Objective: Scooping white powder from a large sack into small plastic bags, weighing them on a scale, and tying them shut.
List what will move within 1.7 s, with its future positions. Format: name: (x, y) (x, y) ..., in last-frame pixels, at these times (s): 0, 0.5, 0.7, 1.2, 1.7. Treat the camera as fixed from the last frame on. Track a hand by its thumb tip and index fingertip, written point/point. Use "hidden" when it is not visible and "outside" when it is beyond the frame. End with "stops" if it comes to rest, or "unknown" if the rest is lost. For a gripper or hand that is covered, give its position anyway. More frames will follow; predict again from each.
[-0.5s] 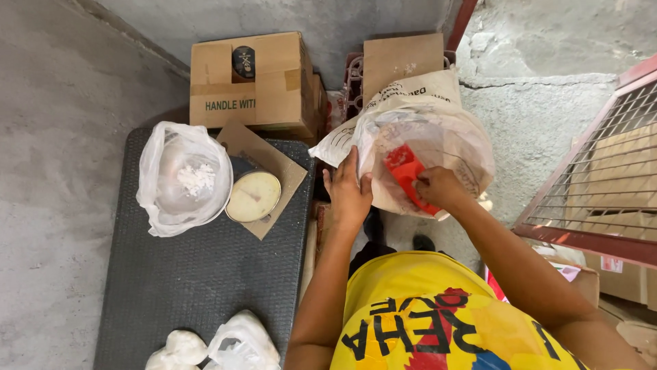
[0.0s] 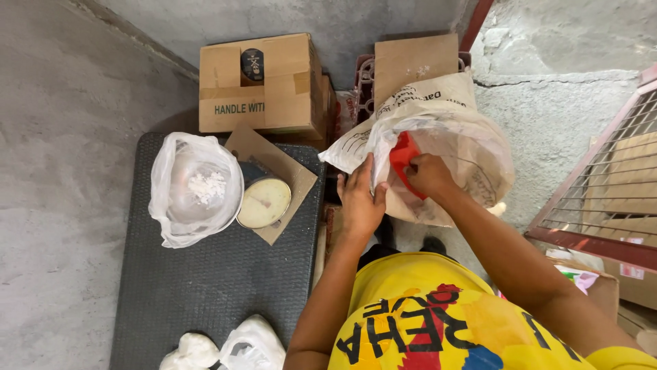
red plastic scoop: (406, 164) (425, 180) (438, 198) (400, 224) (217, 217)
left hand: (384, 184)/(369, 154) (385, 187)/(368, 158) (388, 193)/(366, 166) (314, 238)/(284, 226) (205, 259)/(173, 253)
right hand: (408, 172)/(412, 170) (439, 197)/(443, 194) (457, 220)/(458, 209) (430, 241)/(427, 227) (230, 212)/(236, 201)

